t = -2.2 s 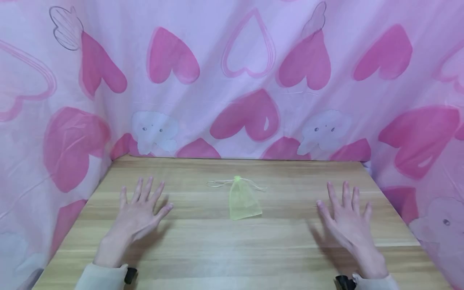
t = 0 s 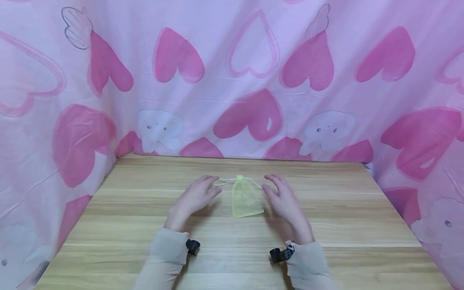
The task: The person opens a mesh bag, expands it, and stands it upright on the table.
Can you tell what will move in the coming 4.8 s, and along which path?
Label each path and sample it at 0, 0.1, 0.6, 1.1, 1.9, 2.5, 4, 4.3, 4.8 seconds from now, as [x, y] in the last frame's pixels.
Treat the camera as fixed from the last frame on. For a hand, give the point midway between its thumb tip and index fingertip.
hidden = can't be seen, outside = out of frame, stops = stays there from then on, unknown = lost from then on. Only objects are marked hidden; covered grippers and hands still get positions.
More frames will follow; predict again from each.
left hand: [220, 183] [223, 183] [235, 183] [237, 186] [245, 174] stops
right hand: [266, 181] [262, 180] [253, 178] [250, 181] [252, 174] [252, 175] [255, 173] [258, 171] [253, 174]

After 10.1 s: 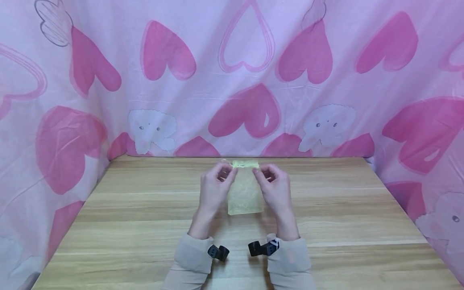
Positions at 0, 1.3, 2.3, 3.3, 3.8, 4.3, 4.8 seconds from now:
yellow mesh drawstring bag: [245, 188] [244, 184] [242, 181] [242, 200] [250, 202] [246, 197] [249, 187]
left hand: [236, 171] [236, 169] [240, 172] [243, 180] [243, 186] [239, 186] [246, 186]
right hand: [256, 171] [254, 168] [249, 177] [247, 185] [248, 186] [256, 188] [256, 182]

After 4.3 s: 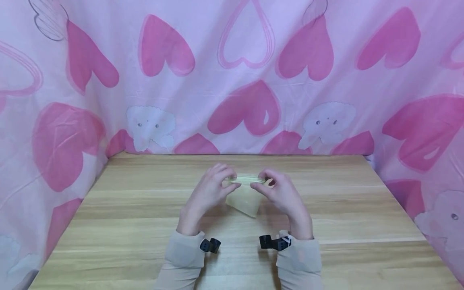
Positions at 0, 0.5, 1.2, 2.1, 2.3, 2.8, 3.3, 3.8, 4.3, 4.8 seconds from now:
yellow mesh drawstring bag: [245, 195] [248, 185] [249, 180] [247, 178] [247, 179] [247, 175] [245, 175] [245, 177] [252, 180] [253, 181]
left hand: [238, 184] [246, 184] [246, 178] [240, 176] [241, 176] [239, 174] [236, 172] [237, 173] [234, 157] [245, 177]
right hand: [256, 186] [255, 180] [254, 177] [255, 176] [254, 178] [254, 173] [253, 170] [254, 175] [260, 177] [262, 174]

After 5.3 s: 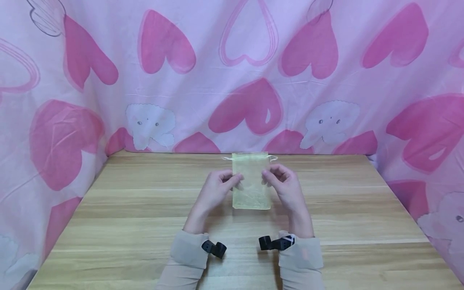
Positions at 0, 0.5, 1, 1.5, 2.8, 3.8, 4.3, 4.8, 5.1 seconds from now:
yellow mesh drawstring bag: [251, 181] [249, 179] [254, 176] [252, 175] [252, 171] [246, 181] [248, 183] [248, 186] [247, 190]
left hand: [243, 180] [241, 176] [237, 172] [239, 174] [233, 165] [238, 172] [240, 175] [240, 170] [242, 170]
right hand: [265, 173] [265, 174] [268, 172] [272, 167] [264, 175] [261, 175] [268, 167] [264, 171] [262, 173]

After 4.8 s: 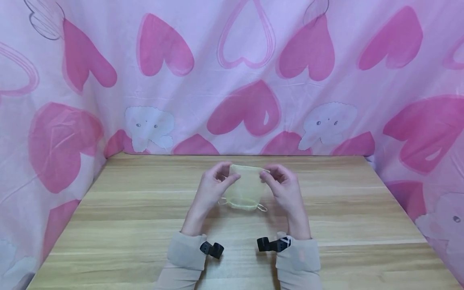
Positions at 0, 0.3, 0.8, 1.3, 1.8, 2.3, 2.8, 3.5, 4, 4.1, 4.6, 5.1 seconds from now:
yellow mesh drawstring bag: [246, 187] [245, 191] [250, 195] [252, 197] [247, 196] [247, 193] [248, 179] [245, 181] [245, 183] [245, 183] [244, 185] [245, 189]
left hand: [238, 172] [240, 172] [242, 178] [242, 178] [246, 179] [248, 177] [249, 174] [246, 177] [247, 181] [247, 181] [242, 181] [248, 179]
right hand: [262, 172] [260, 174] [260, 175] [261, 174] [259, 180] [251, 182] [253, 176] [252, 179] [248, 176] [248, 177] [252, 179] [250, 181]

